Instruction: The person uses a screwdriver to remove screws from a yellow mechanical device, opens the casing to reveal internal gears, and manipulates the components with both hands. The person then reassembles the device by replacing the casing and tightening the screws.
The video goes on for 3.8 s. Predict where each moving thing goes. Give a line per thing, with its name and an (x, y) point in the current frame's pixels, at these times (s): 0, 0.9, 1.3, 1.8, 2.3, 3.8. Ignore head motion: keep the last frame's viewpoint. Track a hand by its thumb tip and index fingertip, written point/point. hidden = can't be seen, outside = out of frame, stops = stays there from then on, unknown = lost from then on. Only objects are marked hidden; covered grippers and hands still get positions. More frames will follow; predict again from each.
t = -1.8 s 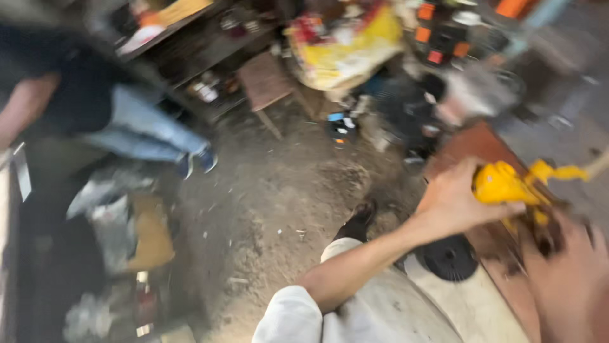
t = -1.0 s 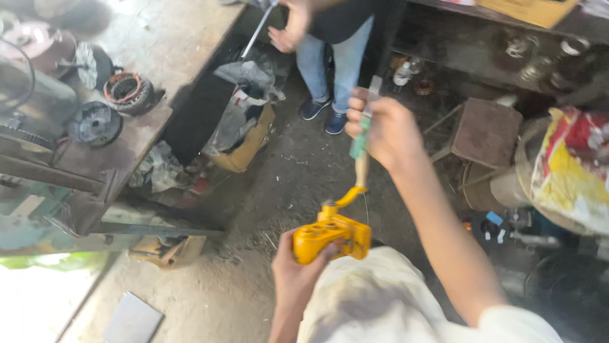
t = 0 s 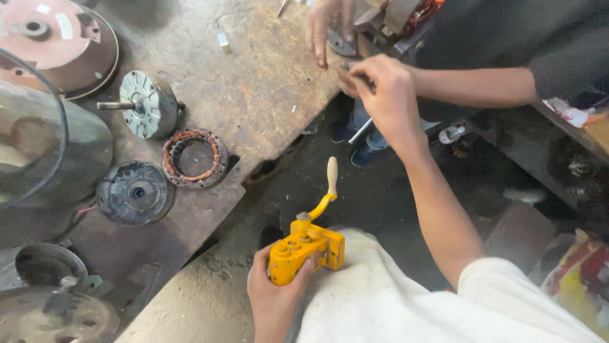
yellow hand-crank winding device: (303, 252) (342, 288) outside outside outside outside
left hand: (310, 263)/(282, 248) (351, 310)/(332, 273) outside outside outside outside
right hand: (355, 80)/(359, 73) (353, 318)/(368, 309) outside outside outside outside

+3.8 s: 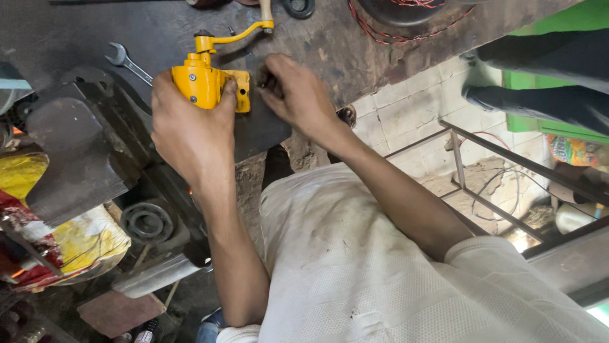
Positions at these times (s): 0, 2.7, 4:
yellow hand-crank winding device: (205, 84) (197, 73) (223, 82)
left hand: (232, 83)/(176, 77) (162, 97)/(145, 105) (204, 116)/(173, 104)
right hand: (264, 90)/(266, 74) (284, 50)/(279, 51) (287, 26)/(289, 42)

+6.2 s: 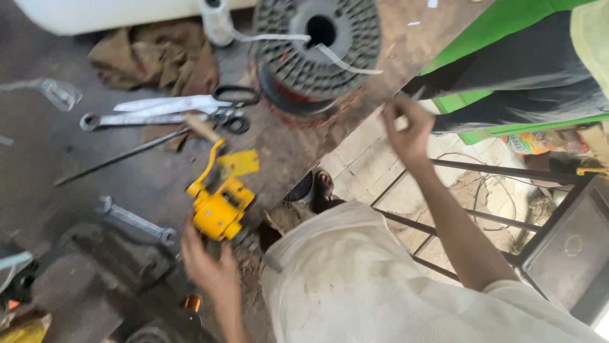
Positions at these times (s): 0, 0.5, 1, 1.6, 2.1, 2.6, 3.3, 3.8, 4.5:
yellow hand-crank winding device: (219, 210) (213, 211) (213, 211) (238, 209) (243, 212) stops
green-handled screwdriver: hidden hidden hidden (300, 246) (286, 249) (283, 248) (279, 248) (270, 244) (266, 238)
left hand: (227, 240)/(191, 215) (222, 240)/(180, 246) (239, 220)/(173, 234) (244, 227)/(216, 204) (240, 230)/(224, 202) (240, 232)/(227, 202) (241, 231)/(226, 203) (238, 233)/(224, 205) (238, 232)/(220, 203)

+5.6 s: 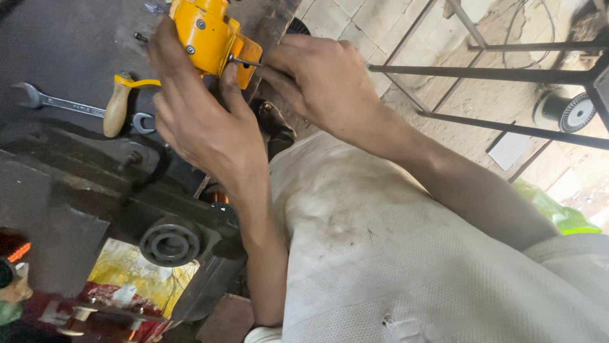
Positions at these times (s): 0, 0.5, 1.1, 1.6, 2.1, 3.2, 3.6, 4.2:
yellow hand-crank winding device: (211, 38) (209, 40) (209, 34) (208, 32) (208, 35) (201, 31) stops
green-handled screwdriver: (253, 64) (247, 66) (258, 39) (256, 51) (258, 45) (248, 52) (254, 36) (249, 42)
left hand: (234, 62)/(167, 35) (231, 68)/(162, 40) (233, 73)/(159, 40) (229, 73)/(159, 39) (230, 70)/(159, 42) (150, 81)/(106, 66) (128, 24)/(112, 12) (105, 21)/(83, 5)
right hand: (266, 76)/(271, 67) (263, 78)/(260, 62) (237, 57)/(242, 43) (238, 63)/(242, 52) (242, 56)/(245, 45) (235, 65)/(237, 46) (236, 53)/(247, 49) (237, 63)/(244, 42)

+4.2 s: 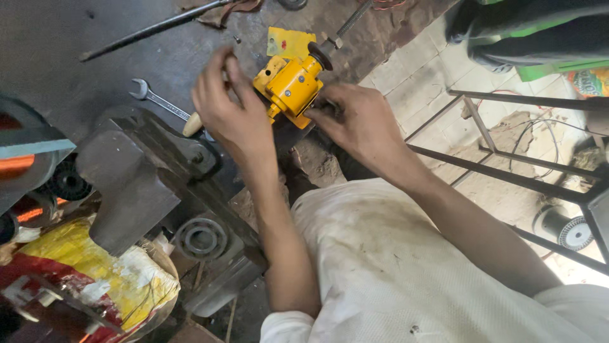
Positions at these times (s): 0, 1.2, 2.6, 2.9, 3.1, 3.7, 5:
yellow hand-crank winding device: (293, 88) (295, 87) (294, 87) (298, 90) (297, 92) (282, 103) (272, 108)
green-handled screwdriver: (325, 105) (315, 111) hidden (390, 94) (377, 199) (333, 148) (322, 150)
left hand: (234, 65)/(224, 51) (305, 120)/(270, 89) (304, 114)/(266, 81) (311, 116)/(273, 69) (312, 118)/(280, 64) (300, 128)/(278, 82) (290, 132)/(266, 90)

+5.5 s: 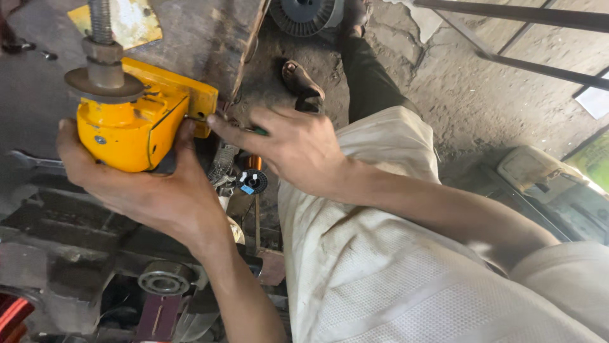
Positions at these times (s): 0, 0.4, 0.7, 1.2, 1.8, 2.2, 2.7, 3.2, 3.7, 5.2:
yellow hand-crank winding device: (136, 122) (137, 117) (138, 118) (138, 120) (135, 127) (133, 128) stops
green-handled screwdriver: (245, 128) (209, 118) (219, 121) (213, 118) (201, 105) (201, 115) (196, 108) (197, 112) (196, 108) (198, 114)
left hand: (189, 134)/(78, 137) (192, 135)/(81, 134) (191, 131)/(76, 132) (190, 146)/(77, 140) (186, 140)/(71, 143) (181, 144)/(75, 140) (185, 147)/(78, 132) stops
right hand: (255, 143)/(211, 116) (253, 140)/(220, 113) (236, 124)/(239, 118) (243, 135)/(235, 114) (205, 120)/(202, 89) (205, 126)/(204, 98) (203, 125)/(201, 97) stops

